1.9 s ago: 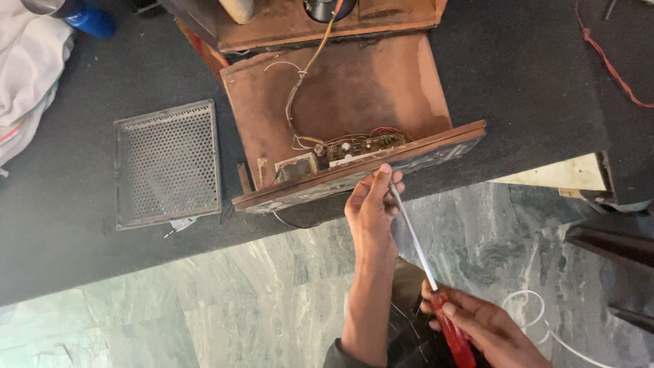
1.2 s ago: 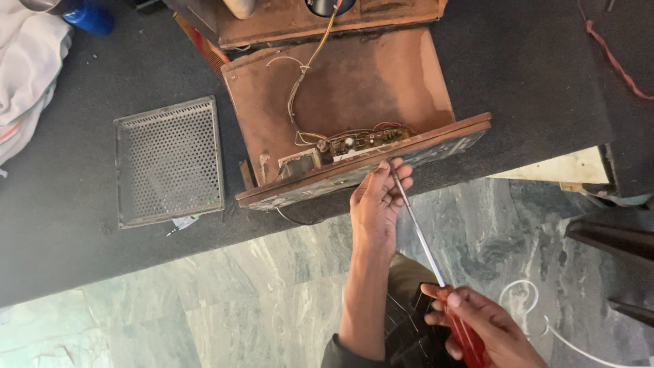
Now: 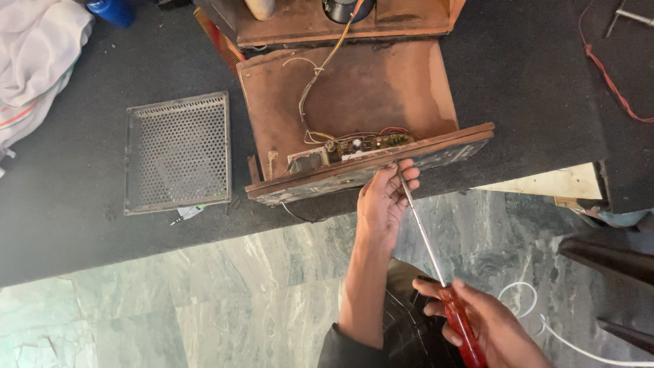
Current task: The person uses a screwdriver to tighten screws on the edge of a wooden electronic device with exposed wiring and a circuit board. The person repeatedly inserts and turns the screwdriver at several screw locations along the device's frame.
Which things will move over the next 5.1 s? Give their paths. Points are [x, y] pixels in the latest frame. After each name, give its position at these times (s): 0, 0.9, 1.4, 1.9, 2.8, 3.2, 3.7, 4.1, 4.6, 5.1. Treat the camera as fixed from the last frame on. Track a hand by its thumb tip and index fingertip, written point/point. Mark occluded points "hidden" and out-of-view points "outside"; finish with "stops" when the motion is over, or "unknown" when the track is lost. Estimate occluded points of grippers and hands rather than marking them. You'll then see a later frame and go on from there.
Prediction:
red-handled screwdriver: [441, 278] [439, 273] [441, 272] [440, 277] [433, 277] [434, 273] [431, 265] [420, 264] [420, 270] [442, 282]
right hand: [461, 285]/[446, 297] [445, 282]/[431, 281] [446, 283]/[432, 284] [449, 284]/[427, 293] [437, 287]/[423, 290] [442, 281]/[422, 280] [437, 266]/[422, 266] [424, 269]/[421, 270] [413, 267]/[419, 275] [429, 276]/[435, 285]

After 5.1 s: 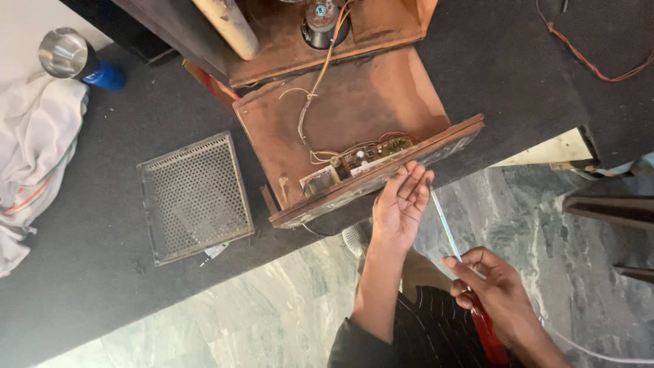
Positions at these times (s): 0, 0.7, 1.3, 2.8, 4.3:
red-handled screwdriver: [463, 268] [433, 272] [336, 286] [475, 252] [479, 245]
small metal screw: hidden hidden hidden [441, 144] [432, 130]
left hand: [401, 172]/[412, 167] [367, 200]/[380, 191] [245, 232]/[241, 231] [458, 162]/[453, 153] [448, 147]/[429, 150]
right hand: [450, 264]/[456, 271] [426, 262]/[421, 271] [328, 288]/[329, 294] [494, 267]/[474, 263] [511, 263]/[473, 275]

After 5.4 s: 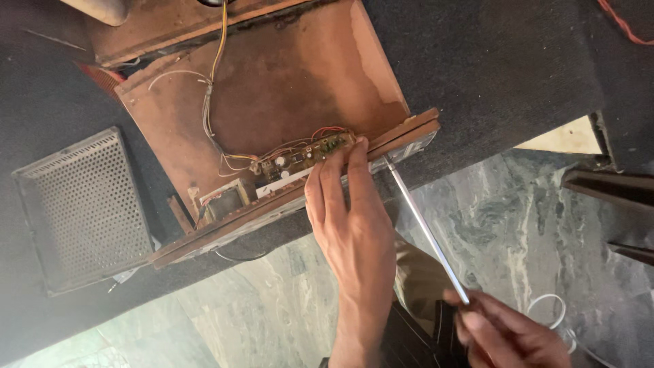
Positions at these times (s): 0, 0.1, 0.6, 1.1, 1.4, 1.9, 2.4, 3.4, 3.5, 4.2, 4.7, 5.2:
red-handled screwdriver: [456, 282] [460, 275] [467, 273] [462, 286] [452, 283] [450, 278] [457, 285] [459, 290] [463, 289] [459, 294] [461, 287] [458, 282]
small metal screw: [385, 156] [388, 156] [393, 156] [395, 160] [394, 161] [394, 159] [401, 166] [405, 177] [404, 175] [407, 187] [405, 178] [404, 172]
left hand: [363, 177]/[357, 140] [364, 178]/[357, 140] [365, 166]/[362, 136] [367, 169]/[364, 139] [367, 169]/[364, 139] [370, 170]/[365, 144] [375, 175]/[372, 151] [379, 183]/[373, 158] [380, 184]/[375, 161] [380, 189]/[373, 167] [381, 185]/[374, 163] [379, 179]/[374, 156]
right hand: [473, 317]/[463, 295] [477, 323]/[487, 298] [475, 318]/[484, 286] [490, 300]/[444, 312] [451, 308]/[464, 282] [458, 318]/[459, 295] [471, 308]/[464, 315] [476, 296]/[445, 294] [460, 302]/[441, 285] [469, 291]/[451, 291] [467, 268]/[444, 267] [464, 254]/[436, 263]

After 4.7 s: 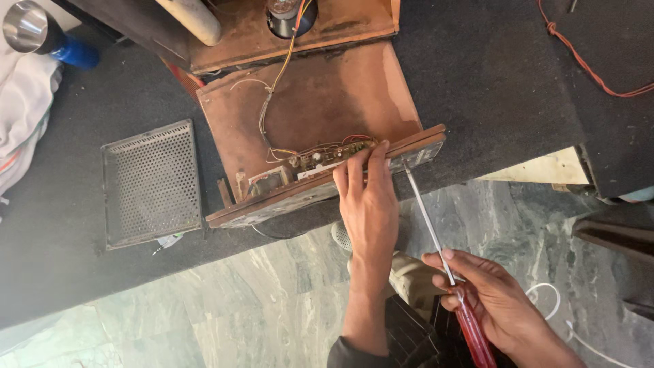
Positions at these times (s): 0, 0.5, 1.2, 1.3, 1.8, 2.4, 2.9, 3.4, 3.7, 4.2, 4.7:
red-handled screwdriver: [450, 274] [447, 268] [445, 257] [446, 257] [449, 258] [451, 258] [447, 259] [437, 267] [358, 286] [265, 301] [277, 300]
small metal screw: [405, 164] [405, 162] [407, 158] [407, 158] [410, 163] [407, 156] [405, 158] [372, 177] [296, 212] hidden hidden
left hand: [386, 163]/[382, 145] [385, 159]/[383, 139] [390, 164]/[412, 161] [395, 158]/[412, 156] [401, 155]/[417, 154] [399, 160]/[419, 155] [401, 163]/[423, 159] [370, 186]/[385, 176] [293, 223]/[302, 217] [198, 234]/[200, 234] [221, 242]/[232, 238]
right hand: [455, 254]/[436, 258] [452, 242]/[430, 253] [452, 232]/[429, 246] [445, 231]/[422, 244] [437, 232]/[437, 237] [439, 226]/[438, 230] [440, 225]/[422, 236] [421, 234]/[412, 246] [341, 253]/[335, 264] [246, 267]/[245, 274] [261, 266]/[255, 268]

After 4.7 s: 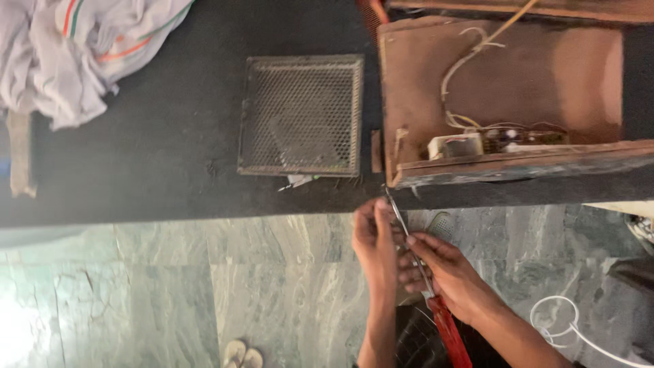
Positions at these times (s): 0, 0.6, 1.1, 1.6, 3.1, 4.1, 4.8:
red-handled screwdriver: [427, 284] [635, 327] [622, 300] [620, 298] [616, 307] outside [633, 281]
small metal screw: hidden hidden [651, 170] [645, 169] [636, 166] outside [633, 170]
left hand: [380, 206]/[385, 205] [649, 235]/[634, 226] outside/[649, 191] outside/[648, 180] outside/[651, 178] outside outside
right hand: [414, 244]/[397, 243] [643, 292]/[602, 281] [630, 314]/[601, 293] [631, 315]/[602, 290] [648, 336]/[605, 321] outside [644, 315]/[642, 301]

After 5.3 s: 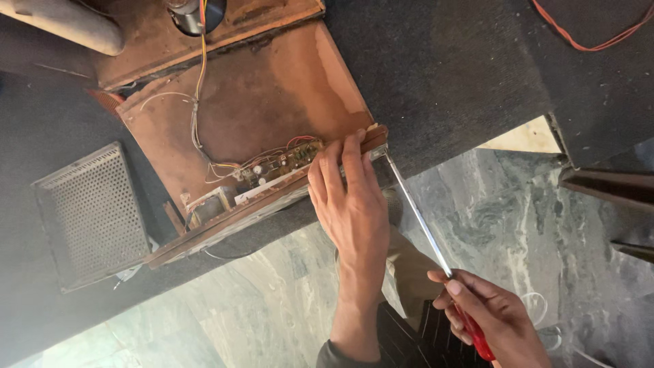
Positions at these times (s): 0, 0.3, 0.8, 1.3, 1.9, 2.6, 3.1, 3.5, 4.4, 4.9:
right hand: [454, 281]/[441, 278] [456, 280]/[438, 276] [456, 281]/[436, 275] [455, 281]/[436, 276] [456, 284]/[437, 280] [451, 282]/[432, 286] [464, 274]/[439, 273] [448, 269]/[435, 266] [426, 240]/[430, 249] [427, 233]/[429, 234]

